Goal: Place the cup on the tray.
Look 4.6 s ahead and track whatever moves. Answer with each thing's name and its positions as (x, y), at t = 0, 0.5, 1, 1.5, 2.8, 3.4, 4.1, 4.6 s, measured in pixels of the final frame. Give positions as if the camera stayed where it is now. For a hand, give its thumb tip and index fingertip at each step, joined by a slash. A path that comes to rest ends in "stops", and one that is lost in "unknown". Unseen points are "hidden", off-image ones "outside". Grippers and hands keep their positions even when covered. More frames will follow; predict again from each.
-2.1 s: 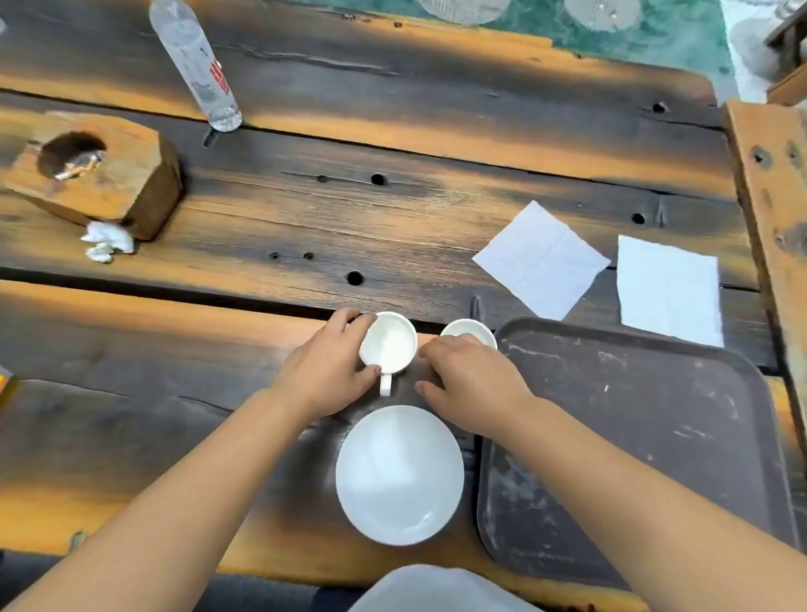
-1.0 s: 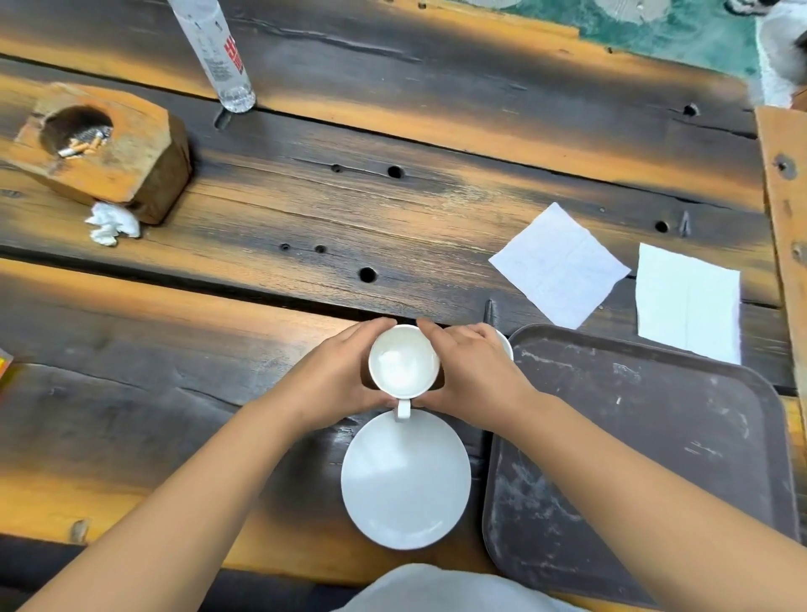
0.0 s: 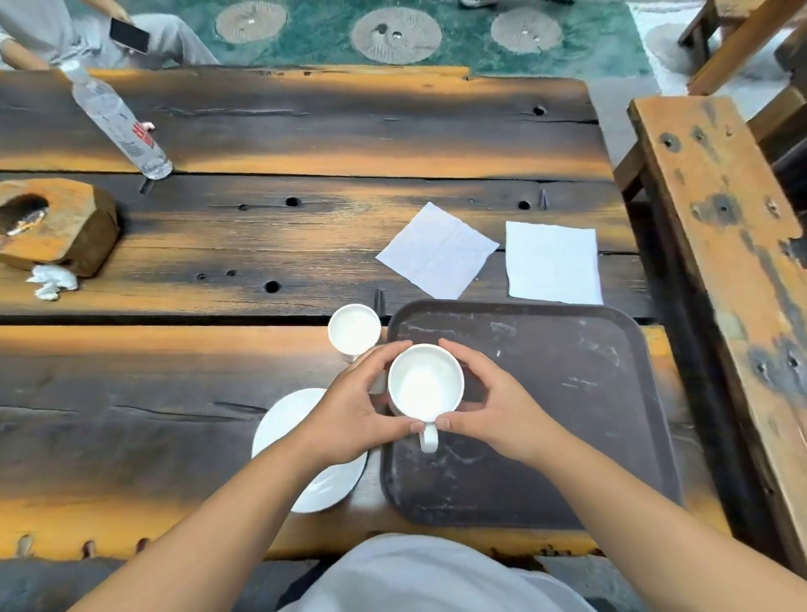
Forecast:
white ceramic cup: (425, 384) (571, 400) (621, 378) (611, 345) stops
left hand: (425, 423)/(418, 343) (580, 438)/(571, 358) (640, 407)/(627, 342) (626, 368)/(598, 317) (618, 371)/(594, 308) (583, 394)/(563, 354) (418, 390)/(406, 357) (343, 349)/(336, 316)
right hand: (431, 423)/(437, 345) (579, 438)/(587, 366) (632, 408)/(631, 352) (624, 368)/(625, 317) (623, 360)/(625, 312) (617, 392)/(613, 356) (459, 394)/(454, 359) (376, 354)/(375, 322)

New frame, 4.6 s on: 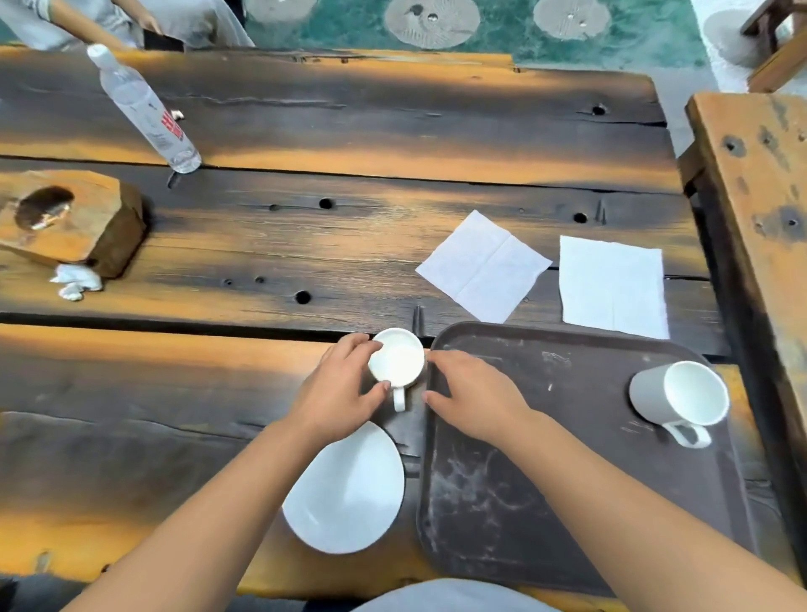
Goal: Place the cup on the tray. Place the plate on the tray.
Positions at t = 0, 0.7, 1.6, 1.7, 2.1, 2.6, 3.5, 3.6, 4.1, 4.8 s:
white ceramic cup: (396, 358) (398, 359) (434, 364) (451, 369) (519, 378) (533, 372) (532, 379) stops
left hand: (386, 383)/(379, 343) (388, 394)/(383, 330) (427, 400)/(424, 336) (446, 406)/(441, 340) (522, 413)/(515, 342) (542, 403)/(524, 345) (543, 411)/(524, 350) (532, 409)/(511, 342) (452, 430)/(447, 394) (306, 481)/(299, 457)
right hand: (424, 391)/(422, 352) (401, 388)/(405, 322) (439, 401)/(444, 326) (457, 407)/(463, 332) (521, 417)/(537, 343) (543, 402)/(546, 343) (538, 412)/(545, 352) (540, 410)/(547, 348) (491, 429)/(482, 400) (392, 480)/(389, 437)

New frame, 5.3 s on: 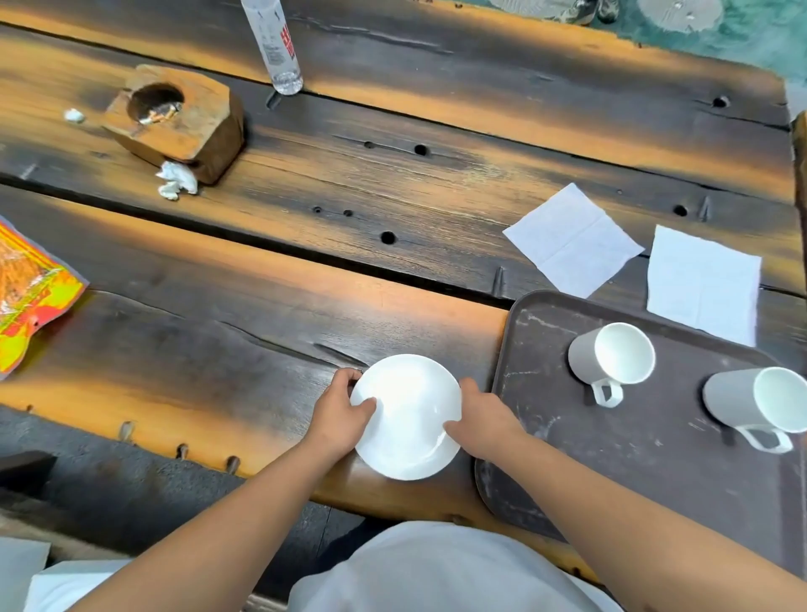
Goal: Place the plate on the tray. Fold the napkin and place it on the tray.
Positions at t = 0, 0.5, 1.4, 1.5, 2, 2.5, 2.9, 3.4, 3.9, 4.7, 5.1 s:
white round plate: (406, 416) (437, 422) (541, 458) (543, 457) (548, 456) (540, 456) (531, 453) stops
left hand: (371, 398)/(364, 381) (386, 411)/(395, 392) (506, 434)/(526, 424) (510, 433)/(529, 424) (520, 437)/(542, 426) (521, 436)/(535, 421) (552, 423)/(538, 388) (646, 399)/(612, 328) (611, 309)/(586, 267) (553, 266)/(541, 237) (542, 263)/(546, 234)
right hand: (450, 419)/(458, 388) (492, 422)/(493, 393) (618, 476)/(615, 455) (621, 471)/(619, 452) (637, 469)/(641, 454) (637, 470)/(643, 461) (655, 446)/(655, 429) (660, 409)/(680, 346) (633, 328)/(643, 280) (593, 260)/(594, 240) (590, 265)/(601, 242)

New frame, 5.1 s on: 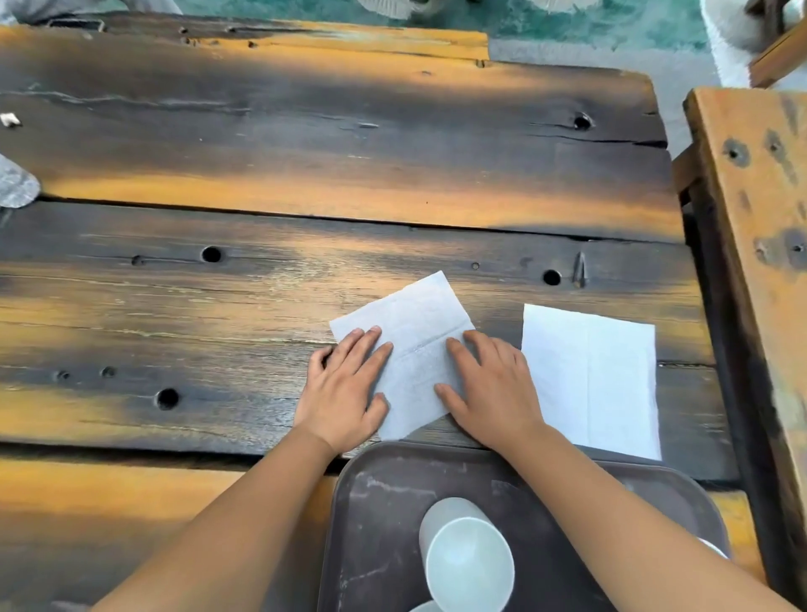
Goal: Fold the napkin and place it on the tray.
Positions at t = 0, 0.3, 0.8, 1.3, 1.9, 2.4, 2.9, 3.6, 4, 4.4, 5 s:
white paper napkin: (410, 357) (408, 359) (421, 350) (422, 348) (421, 348) (412, 369) (416, 376) (424, 380) (430, 395) (442, 406) outside
left hand: (380, 393)/(386, 344) (389, 392)/(383, 342) (389, 396)/(395, 360) (392, 400)/(398, 367) (393, 400)/(397, 367) (392, 395)/(370, 356) (395, 390)/(386, 359) (393, 374)/(378, 325) (389, 360)/(387, 355) (393, 381)/(395, 381) (445, 560)/(441, 587)
right hand: (441, 386)/(456, 344) (435, 379)/(439, 331) (432, 377)/(455, 335) (445, 298)/(450, 271) (454, 305)/(451, 301) (446, 361)/(443, 355) (433, 397)/(445, 378) (468, 365)/(471, 366) (466, 368)/(459, 355) (484, 391)/(486, 393) (617, 588)/outside

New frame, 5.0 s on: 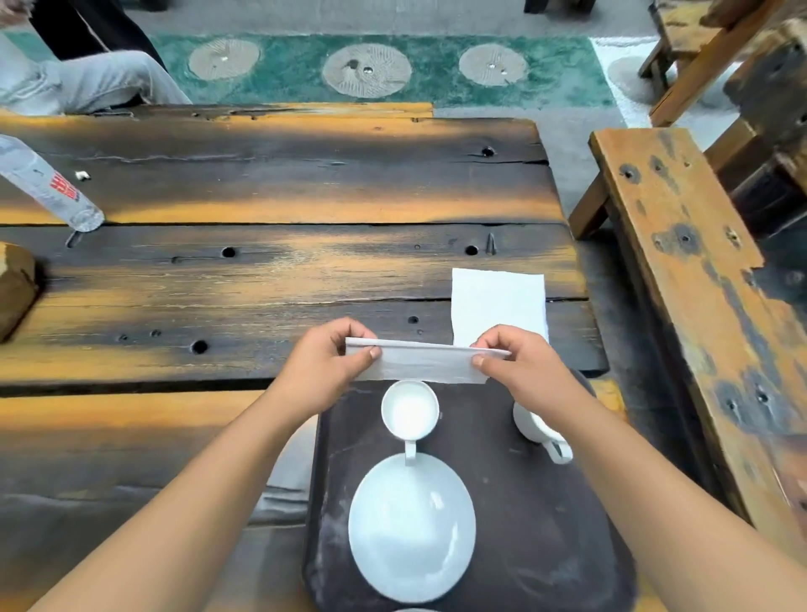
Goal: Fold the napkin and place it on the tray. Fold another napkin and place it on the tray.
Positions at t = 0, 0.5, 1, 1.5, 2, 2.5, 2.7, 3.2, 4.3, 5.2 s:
white paper napkin: (422, 361) (507, 460) (524, 512) (523, 513) (517, 508) (517, 512) (519, 514) (523, 515) (523, 515) hidden
white paper napkin: (499, 308) (499, 308) (499, 308) (499, 308) (499, 308) (499, 308) (499, 308) (499, 308) (495, 312) (482, 294)
left hand: (377, 349)/(372, 352) (464, 442)/(469, 457) (489, 495)/(489, 495) (493, 500)/(477, 467) (510, 570)/(509, 535) (502, 572)/(510, 535) (504, 574)/(510, 534) (538, 455)/(534, 432) (461, 337)/(468, 317) (459, 330)/(459, 302)
right hand: (472, 358)/(479, 363) (562, 446)/(572, 453) (588, 509)/(585, 493) (593, 520)/(593, 486) (574, 584)/(562, 530) (579, 588)/(560, 534) (579, 587)/(560, 532) (574, 444)/(564, 416) (518, 324)/(519, 307) (514, 304)/(513, 283)

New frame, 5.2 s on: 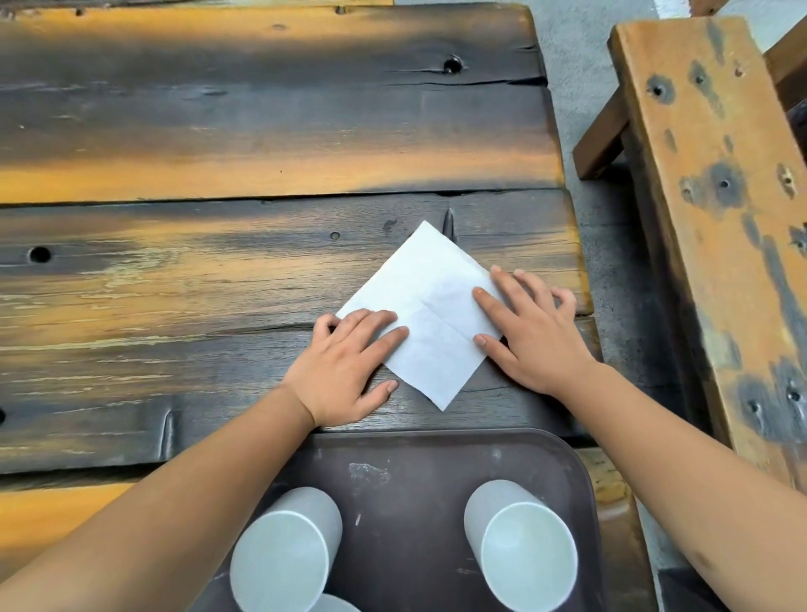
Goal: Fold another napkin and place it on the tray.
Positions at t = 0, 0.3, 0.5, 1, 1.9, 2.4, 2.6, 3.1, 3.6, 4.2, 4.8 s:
white paper napkin: (431, 314) (432, 315) (434, 321) (434, 312) (424, 334) (427, 341) (427, 338) (428, 343) (430, 345) (438, 368) outside
left hand: (392, 379)/(396, 329) (393, 379)/(396, 331) (392, 382)/(398, 337) (391, 380)/(401, 338) (368, 344)/(344, 297) (387, 340)/(364, 275) (376, 329)/(355, 272) (379, 339)/(364, 294) (384, 330)/(381, 309) (378, 354)/(374, 355) (380, 588)/outside
right hand: (478, 334)/(481, 294) (474, 319)/(484, 284) (480, 306)/(469, 272) (471, 258)/(475, 240) (477, 344)/(474, 339) (480, 346)/(480, 350) (485, 348)/(484, 350) (483, 347)/(488, 325) (476, 314)/(479, 312) (497, 355)/(490, 356) (615, 566)/(628, 599)

